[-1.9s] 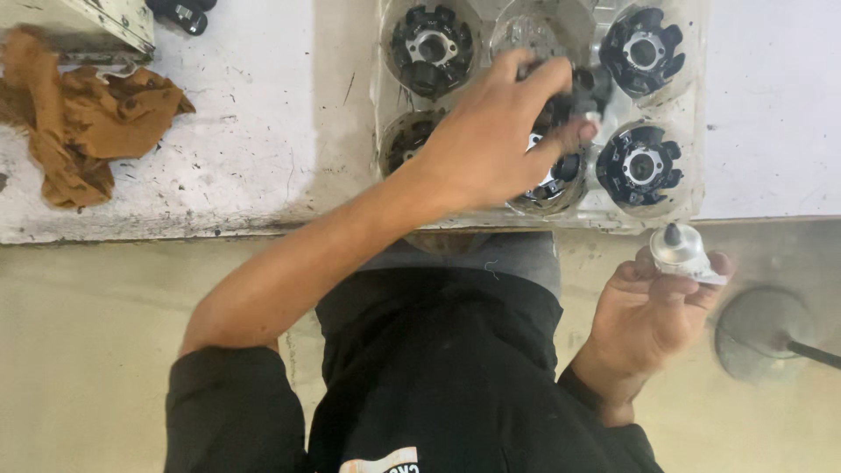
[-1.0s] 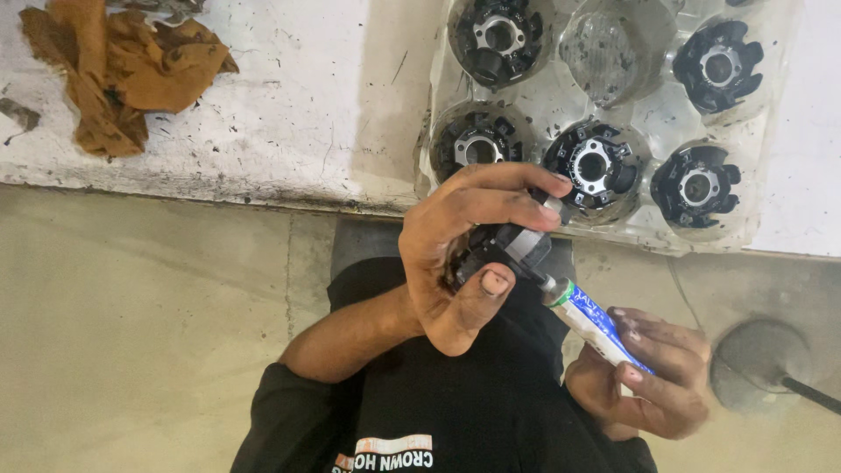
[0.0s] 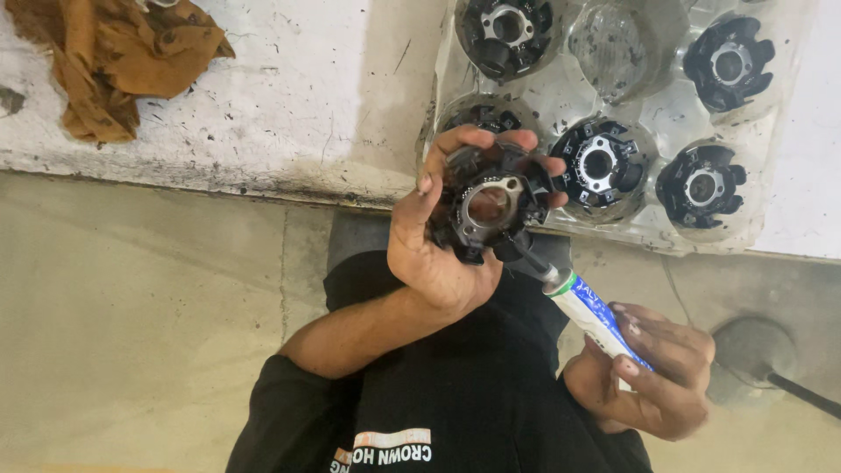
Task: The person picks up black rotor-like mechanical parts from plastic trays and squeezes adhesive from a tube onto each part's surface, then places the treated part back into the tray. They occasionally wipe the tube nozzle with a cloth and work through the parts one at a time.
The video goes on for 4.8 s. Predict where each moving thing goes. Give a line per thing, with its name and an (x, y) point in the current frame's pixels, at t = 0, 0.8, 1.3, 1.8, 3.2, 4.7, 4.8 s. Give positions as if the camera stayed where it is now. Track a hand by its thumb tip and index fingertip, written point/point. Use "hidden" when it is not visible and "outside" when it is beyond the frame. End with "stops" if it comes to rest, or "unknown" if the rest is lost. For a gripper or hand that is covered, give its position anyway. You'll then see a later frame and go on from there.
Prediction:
white and blue adhesive tube: (591, 318) (597, 305) (650, 320) (697, 326) (616, 335) (613, 327) (639, 328)
black rotor-like part: (489, 204) (498, 206) (519, 156) (616, 58) (625, 47) stops
black rotor-like part: (598, 164) (598, 164) (598, 164) (598, 164) (547, 229) (524, 212) (527, 225)
left hand: (426, 180)/(484, 165) (439, 173)/(497, 161) (464, 112)/(526, 105) (615, 31)/(629, 23) (509, 244)/(562, 185) (460, 189)/(515, 175) (462, 195)/(522, 182)
right hand: (600, 323)/(636, 353) (605, 312)/(639, 345) (655, 329)/(701, 364) (710, 355)/(748, 378) (621, 339)/(671, 367) (629, 336)/(666, 367) (658, 340)/(692, 375)

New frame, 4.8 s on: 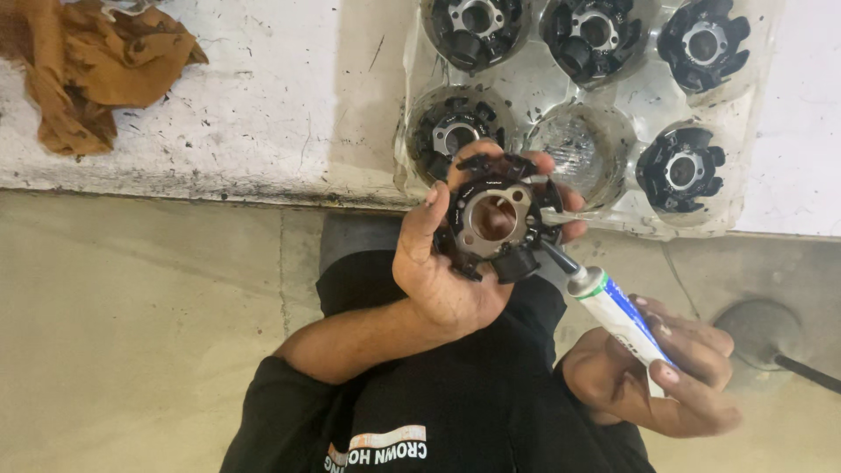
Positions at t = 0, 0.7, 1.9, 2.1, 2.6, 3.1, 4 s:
white and blue adhesive tube: (618, 315) (602, 317) (783, 320) (790, 320) (733, 309) (642, 276) (598, 323)
black rotor-like part: (495, 217) (501, 214) (569, 161) (579, 153) stops
black rotor-like part: (681, 171) (681, 171) (681, 171) (681, 171) (690, 306) (563, 212) (514, 251)
left hand: (430, 190)/(489, 174) (447, 178)/(505, 176) (619, 155)/(638, 136) (670, 226)/(664, 179) (656, 355)/(648, 275) (511, 245)/(578, 145) (532, 264)/(554, 207)
right hand: (636, 327)/(671, 360) (618, 325)/(654, 357) (771, 340)/(807, 340) (767, 342)/(815, 343) (729, 331)/(754, 316) (652, 294)/(691, 288) (610, 328)/(636, 361)

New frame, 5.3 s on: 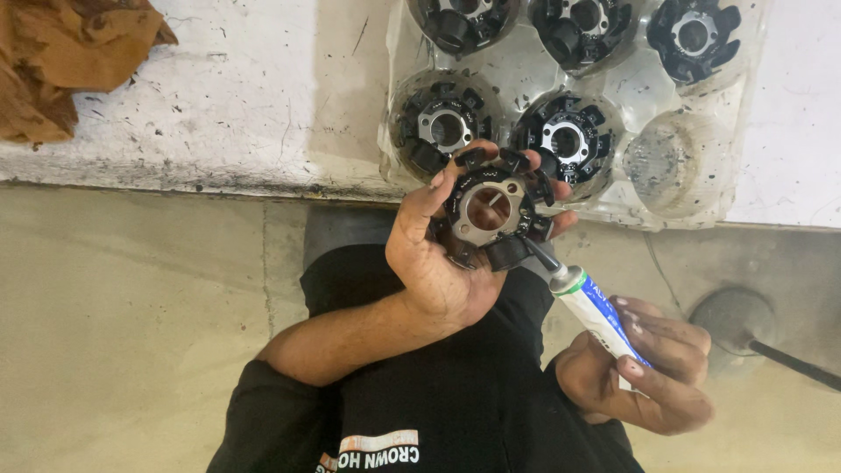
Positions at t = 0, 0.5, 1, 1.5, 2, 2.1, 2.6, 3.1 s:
white and blue adhesive tube: (597, 314) (597, 307) (770, 383) (755, 330) (700, 309) (678, 304) (575, 311) (571, 314)
black rotor-like part: (489, 209) (502, 208) (705, 156) (669, 164) stops
black rotor-like part: (692, 35) (692, 35) (692, 35) (709, 36) (697, 274) (716, 281) (530, 240) (511, 250)
left hand: (436, 176)/(489, 169) (445, 158)/(515, 155) (721, 134)/(725, 125) (710, 90)/(684, 36) (633, 321)/(614, 231) (615, 356)/(589, 190) (498, 256)/(531, 204) (509, 252)/(540, 211)
right hand: (607, 320)/(639, 354) (614, 302)/(653, 344) (758, 376)/(807, 410) (749, 351)/(763, 356) (700, 327)/(724, 326) (679, 322)/(706, 322) (592, 311)/(633, 345) (583, 333)/(605, 355)

